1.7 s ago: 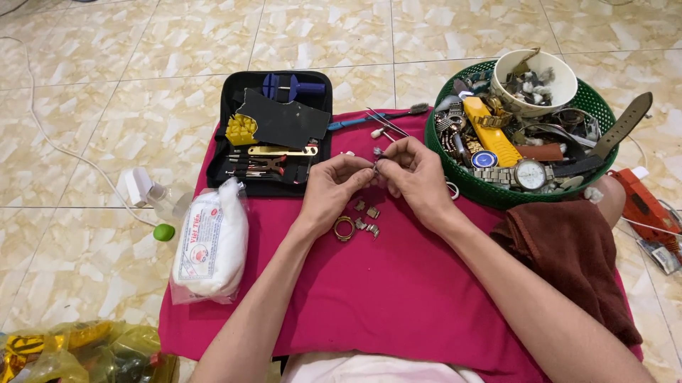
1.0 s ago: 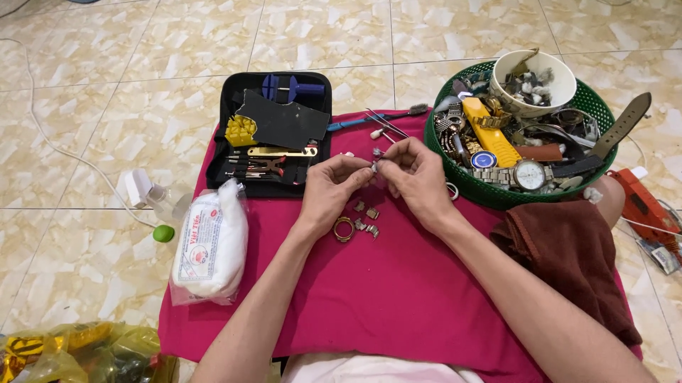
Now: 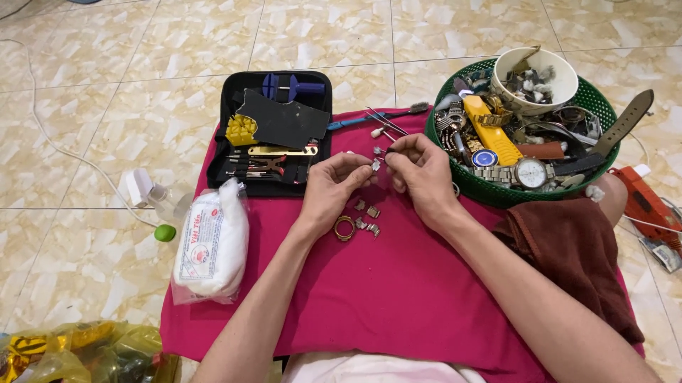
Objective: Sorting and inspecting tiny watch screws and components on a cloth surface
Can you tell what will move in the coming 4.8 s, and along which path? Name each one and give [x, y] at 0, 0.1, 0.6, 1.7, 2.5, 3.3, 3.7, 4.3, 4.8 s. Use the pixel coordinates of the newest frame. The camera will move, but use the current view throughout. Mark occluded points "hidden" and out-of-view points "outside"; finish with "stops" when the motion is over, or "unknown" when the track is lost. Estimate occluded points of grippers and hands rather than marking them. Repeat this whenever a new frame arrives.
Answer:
small dark sandpaper scrap: [390, 151] [386, 155] [381, 157] [390, 152] [380, 161] stops

